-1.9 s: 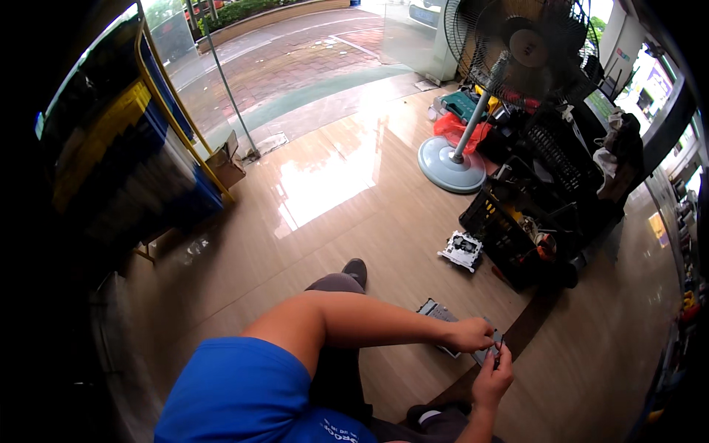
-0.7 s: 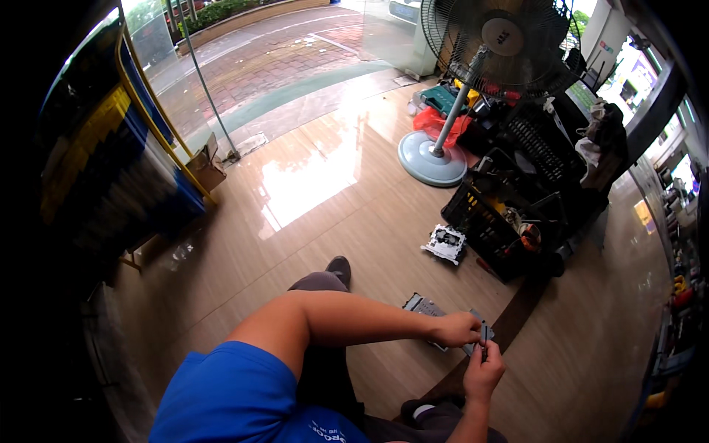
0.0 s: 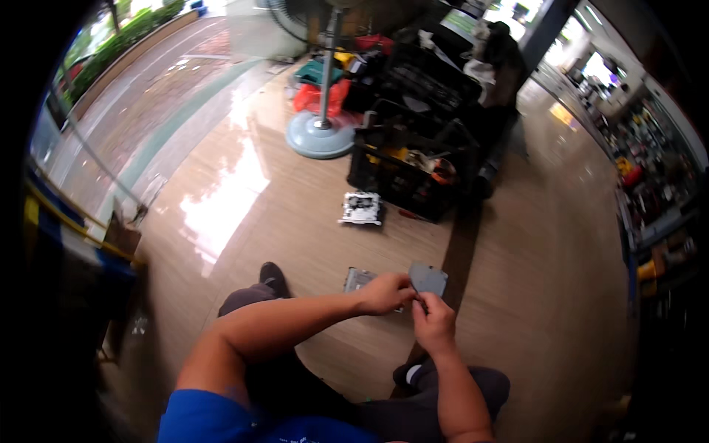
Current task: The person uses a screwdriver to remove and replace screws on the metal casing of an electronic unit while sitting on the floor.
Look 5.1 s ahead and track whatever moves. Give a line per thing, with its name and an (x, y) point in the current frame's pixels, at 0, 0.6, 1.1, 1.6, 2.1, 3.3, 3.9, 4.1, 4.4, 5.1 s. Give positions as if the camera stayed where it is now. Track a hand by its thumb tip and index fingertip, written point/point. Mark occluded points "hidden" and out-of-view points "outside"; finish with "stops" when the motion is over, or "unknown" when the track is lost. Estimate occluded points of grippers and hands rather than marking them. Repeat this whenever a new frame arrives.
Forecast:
small screwdriver: (420, 299) (395, 292) (400, 296) (418, 302) (431, 299) (439, 276) (442, 285) (428, 291) (427, 294) (423, 290)
left hand: (410, 294)/(406, 294) (393, 289)/(393, 292) (397, 291)/(394, 290) (385, 326)/(384, 313) (402, 318)/(412, 306) (399, 332)/(401, 326) (383, 345)/(392, 330) (379, 346)/(389, 332) (373, 341)/(382, 326) (372, 345)/(380, 330)
right hand: (415, 302)/(417, 296) (403, 301)/(408, 301) (407, 305)/(410, 303) (413, 307)/(417, 304) (425, 298)/(429, 295) (443, 282)/(444, 277) (444, 294)/(444, 294) (425, 292)/(427, 292) (424, 296)/(426, 296) (419, 292)/(421, 292)

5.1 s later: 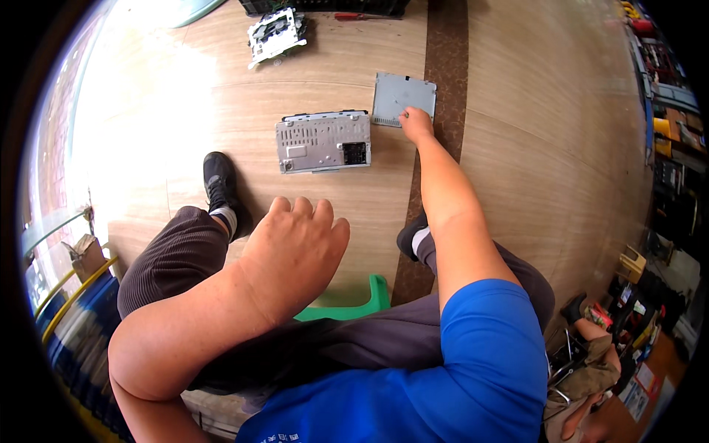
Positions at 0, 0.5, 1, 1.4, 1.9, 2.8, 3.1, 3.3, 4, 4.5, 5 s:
small screwdriver: (405, 113) (390, 105) (396, 114) (404, 91) (377, 112) hidden hidden hidden hidden hidden hidden
left hand: (320, 262)/(325, 233) (316, 254)/(317, 237) (315, 250)/(317, 235) (297, 228)/(297, 199) (280, 168)/(275, 145) (285, 172)/(303, 151) (290, 175)/(306, 151) (290, 170)/(304, 150) (286, 170)/(300, 150) (284, 168)/(297, 150) (285, 176)/(298, 156)
right hand: (401, 117)/(404, 116) (389, 115)/(392, 114) (394, 118)/(397, 116) (403, 105)/(405, 99) (375, 120)/(370, 106) (337, 160)/(334, 153) (336, 158)/(337, 150) (336, 157)/(338, 151) (336, 156)/(340, 152) (333, 158)/(336, 156) (323, 160)/(319, 153)

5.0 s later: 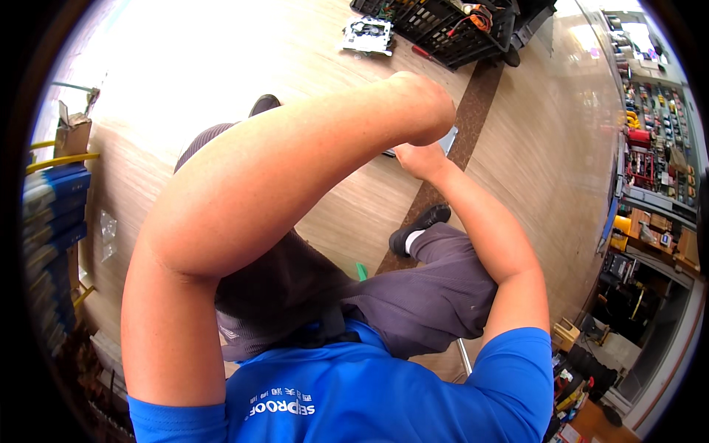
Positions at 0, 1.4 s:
left hand: (412, 127)/(414, 122) (417, 145)/(423, 129)

